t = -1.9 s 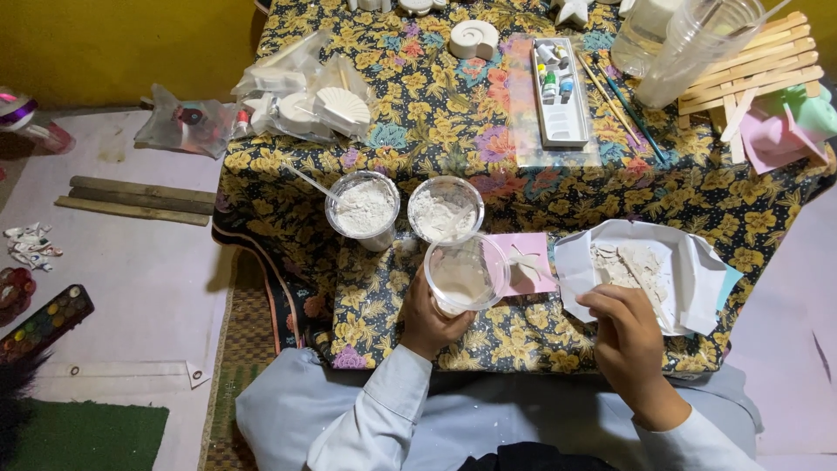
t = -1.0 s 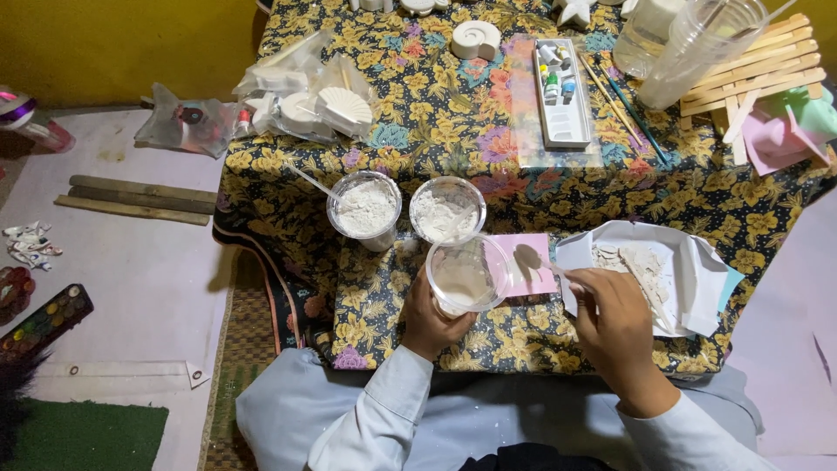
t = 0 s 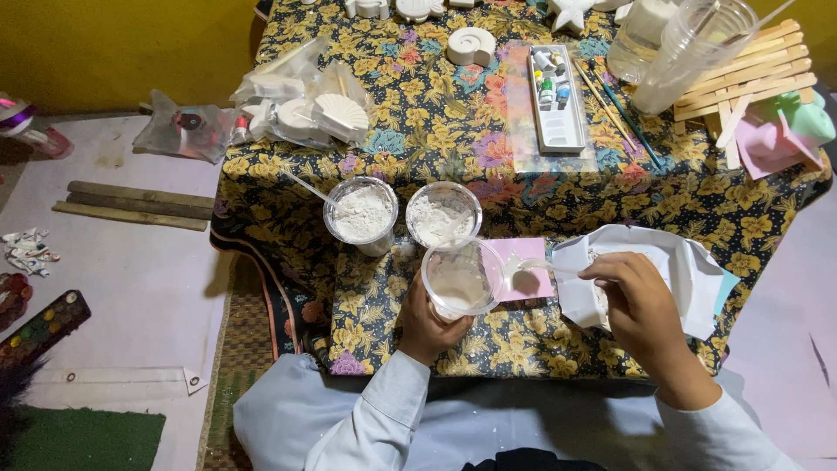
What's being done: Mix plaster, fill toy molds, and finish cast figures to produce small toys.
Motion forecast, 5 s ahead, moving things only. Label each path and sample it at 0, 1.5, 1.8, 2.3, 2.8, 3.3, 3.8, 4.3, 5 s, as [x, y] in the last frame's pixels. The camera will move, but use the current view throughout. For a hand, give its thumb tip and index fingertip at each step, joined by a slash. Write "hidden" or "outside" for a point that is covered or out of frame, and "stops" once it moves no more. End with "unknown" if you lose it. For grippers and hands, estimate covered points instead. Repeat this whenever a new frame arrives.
clear plastic mixing cup: [460, 280] [464, 280] [465, 280] [473, 281] [499, 305] [508, 304] [480, 284] [457, 277] [457, 277]
clear plastic spoon: [547, 266] [537, 281] [539, 284] [544, 272] [512, 305] [527, 298] [553, 263] [552, 260] [545, 273]
left hand: [466, 314]/[430, 261] [469, 312]/[433, 261] [468, 312]/[433, 261] [475, 313]/[441, 261] [499, 322]/[487, 278] [503, 324]/[493, 280] [479, 317]/[446, 266] [463, 310]/[423, 264] [457, 312]/[422, 262]
right hand: [600, 275]/[584, 277] [558, 285]/[548, 278] [566, 285]/[553, 279] [591, 294]/[571, 285] [535, 302]/[517, 299] [565, 283]/[545, 287] [628, 251]/[607, 249] [610, 268]/[592, 265] [597, 287]/[573, 279]

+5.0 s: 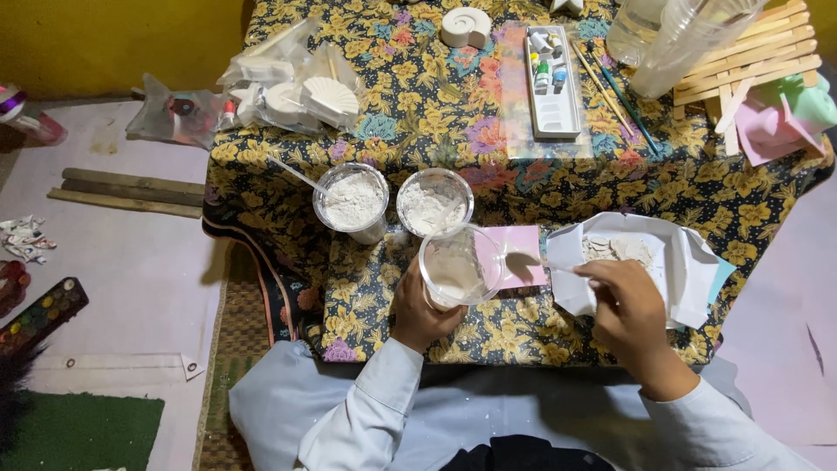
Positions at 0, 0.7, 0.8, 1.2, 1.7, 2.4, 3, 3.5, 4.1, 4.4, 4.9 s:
clear plastic mixing cup: [459, 268] [465, 299] [461, 279] [508, 19] [493, 46] [504, 56] stops
clear plastic spoon: [549, 264] [489, 315] [484, 294] outside outside [562, 5] stops
left hand: [459, 303]/[424, 253] [491, 333]/[443, 271] [504, 310]/[438, 249] [547, 63]/[456, 5] [515, 92]/[422, 58] [501, 274]/[486, 258] [483, 274]/[481, 259] [479, 272]/[477, 256] [476, 271]/[480, 258] [480, 278]/[480, 261] [481, 279]/[480, 262]
right hand: [602, 280]/[578, 271] [602, 324]/[610, 293] [561, 325]/[565, 303] [527, 325]/[529, 305] [533, 324]/[533, 305] [555, 259]/[552, 229] [547, 271]/[552, 243] [546, 274]/[550, 243] [545, 278]/[548, 248] stops

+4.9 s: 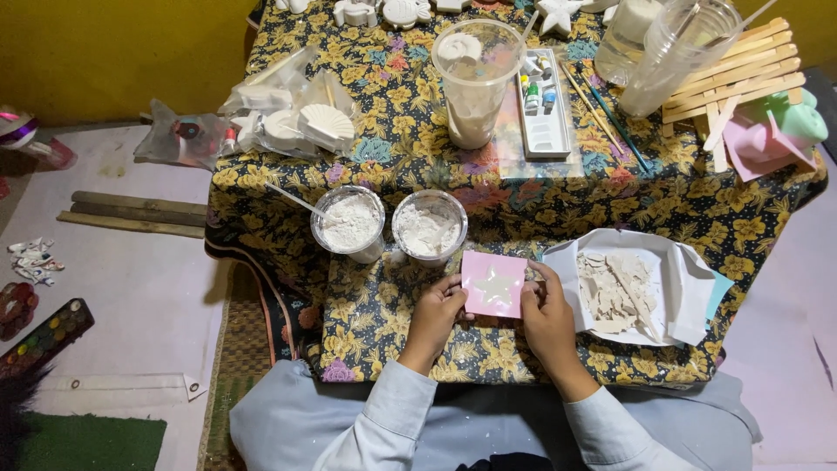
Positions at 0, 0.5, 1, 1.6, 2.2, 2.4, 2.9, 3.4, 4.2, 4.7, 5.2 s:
right hand: [526, 292]/[528, 264] [526, 292]/[528, 265] [526, 292]/[528, 265] [524, 286]/[530, 255] [525, 286]/[532, 256] [525, 288]/[530, 257] [526, 289]/[534, 257] [522, 291]/[528, 259] [521, 291]/[527, 259] [524, 292]/[528, 264] [532, 258]/[528, 241]

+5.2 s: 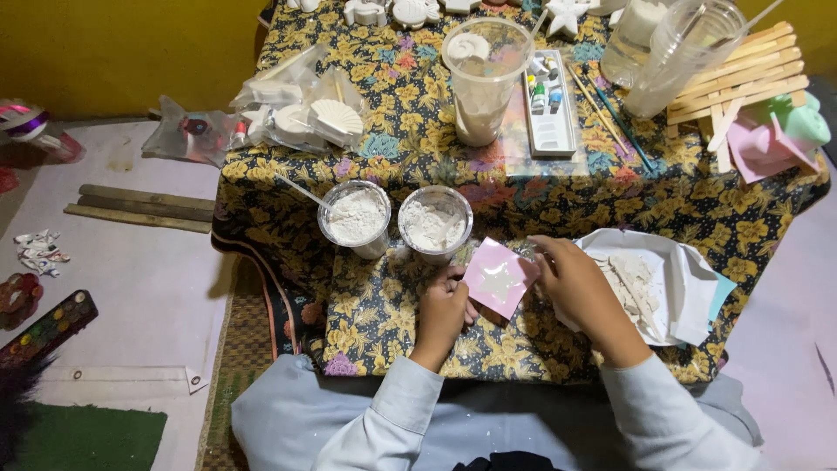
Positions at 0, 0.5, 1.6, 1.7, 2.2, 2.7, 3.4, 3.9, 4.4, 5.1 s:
popsicle stick hand fan: [739, 76] [739, 76] [739, 76] [739, 76] [739, 76] [739, 76] [739, 76] [785, 29] [719, 295] [560, 382]
left hand: [463, 284]/[465, 273] [457, 283]/[456, 262] [465, 283]/[464, 268] [467, 285]/[466, 265] [468, 283]/[468, 263] [469, 284]/[470, 266] [470, 285]/[474, 269] [472, 285]/[476, 268] [477, 283]/[484, 268] [477, 288]/[482, 271]
right hand: [535, 256]/[531, 239] [525, 279]/[520, 263] [526, 281]/[521, 278] [527, 284]/[522, 276] [529, 282]/[522, 276] [529, 283]/[521, 277] [709, 164]/[759, 147] [821, 96]/[819, 97] outside/[832, 293] [590, 395]/[582, 376]

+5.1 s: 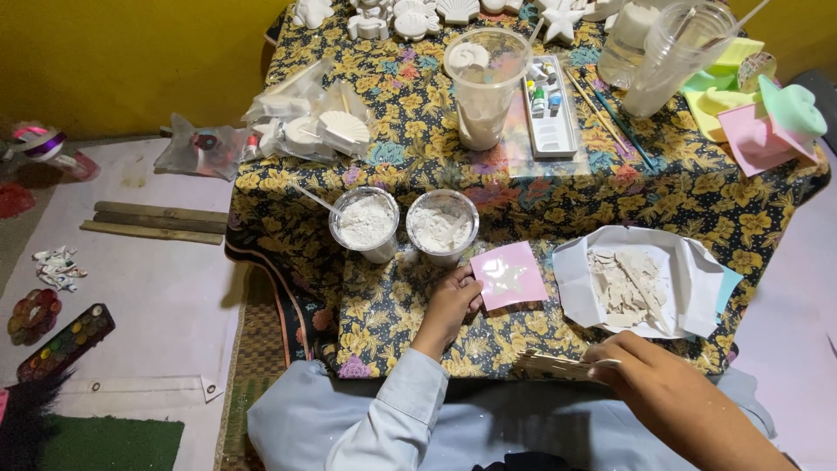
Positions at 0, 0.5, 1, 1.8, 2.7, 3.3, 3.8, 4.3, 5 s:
popsicle stick hand fan: [565, 366] [585, 290] [592, 248] [559, 334] [613, 251] [527, 342] [572, 262] [592, 248] [610, 227]
right hand: [595, 379]/[587, 361] [638, 309]/[626, 300] [623, 295]/[636, 296] [597, 350]/[602, 354] [617, 302]/[638, 306] [585, 331]/[593, 317] [605, 310]/[613, 312] [595, 307]/[614, 310] [620, 283]/[640, 297]

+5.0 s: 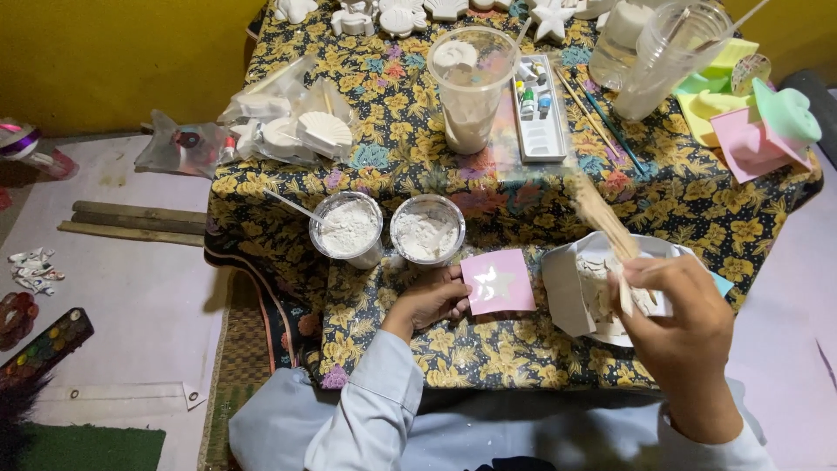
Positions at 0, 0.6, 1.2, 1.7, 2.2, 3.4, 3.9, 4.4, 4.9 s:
popsicle stick hand fan: [602, 220] [549, 312] [561, 265] [536, 334] [507, 372] [517, 381] [512, 397] [511, 388] [534, 356]
right hand: [611, 276]/[631, 290] [592, 326]/[596, 317] [604, 329]/[608, 325] [587, 348]/[603, 352] [586, 355]/[592, 343] [609, 363]/[624, 353] [579, 374]/[579, 359] [592, 370]/[600, 357] [581, 377]/[587, 366]

